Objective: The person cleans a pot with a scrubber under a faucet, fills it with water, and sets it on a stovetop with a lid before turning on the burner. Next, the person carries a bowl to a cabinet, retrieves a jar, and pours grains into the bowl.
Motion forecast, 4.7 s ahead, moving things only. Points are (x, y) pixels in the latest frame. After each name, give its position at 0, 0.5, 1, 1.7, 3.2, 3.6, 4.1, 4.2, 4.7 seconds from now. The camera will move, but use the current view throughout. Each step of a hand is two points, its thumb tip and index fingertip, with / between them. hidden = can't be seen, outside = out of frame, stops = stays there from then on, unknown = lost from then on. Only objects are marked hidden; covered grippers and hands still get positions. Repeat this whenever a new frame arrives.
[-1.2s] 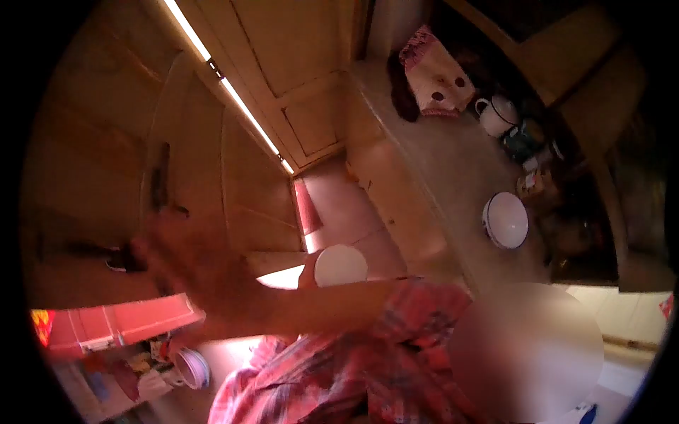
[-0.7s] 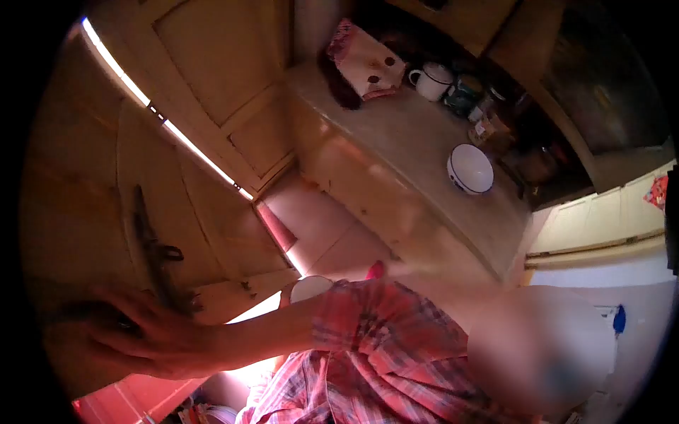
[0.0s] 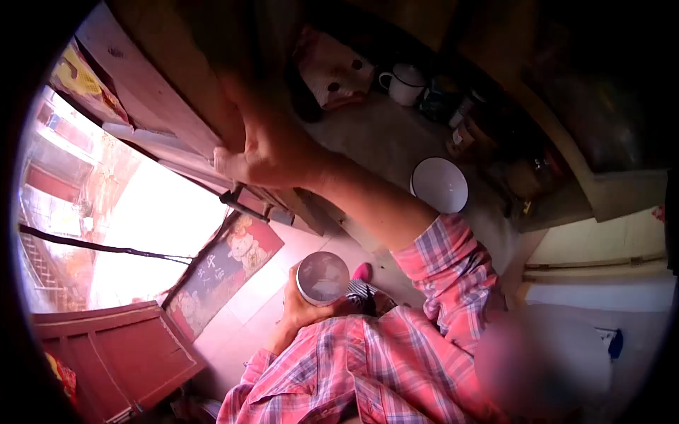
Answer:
wooden door: (202, 111) (218, 130) stops
white enamel bowl with blue rim: (439, 185) (439, 185) (436, 194) (463, 205) stops
clear jar of yellow grains: (320, 302) (337, 271) (356, 236) (414, 195) (421, 178) (417, 174) stops
silver jar lid: (323, 277) (344, 245) (367, 214) (440, 192) (490, 216) (486, 215) (488, 218) stops
left hand: (340, 301)/(311, 260) (357, 271)/(334, 232) (376, 244)/(360, 203) (417, 217)/(425, 169) (401, 188)/(438, 158) (400, 184)/(440, 157) (406, 183)/(442, 156) stops
right hand: (217, 152)/(212, 75) (413, 109)/(417, 88) (460, 198)/(463, 192) (437, 201)/(455, 182) (506, 197)/(485, 190) (502, 195)/(480, 191) (507, 199)/(486, 192) (508, 202)/(490, 193) (506, 205)/(489, 195)

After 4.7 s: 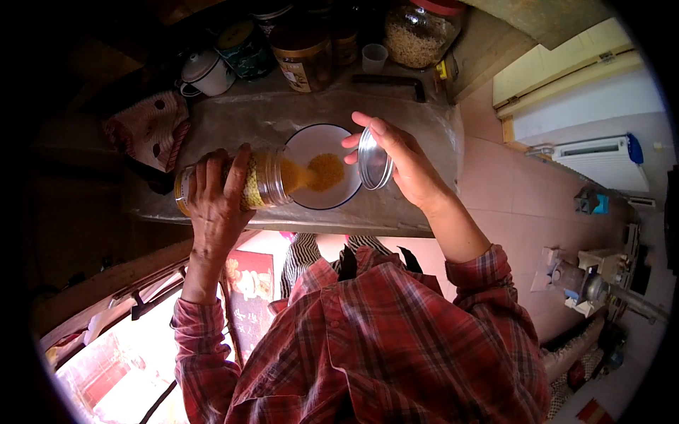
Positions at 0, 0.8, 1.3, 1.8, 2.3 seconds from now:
left hand: (246, 196)/(246, 144) (245, 191)/(250, 139) (247, 190)/(256, 136) stops

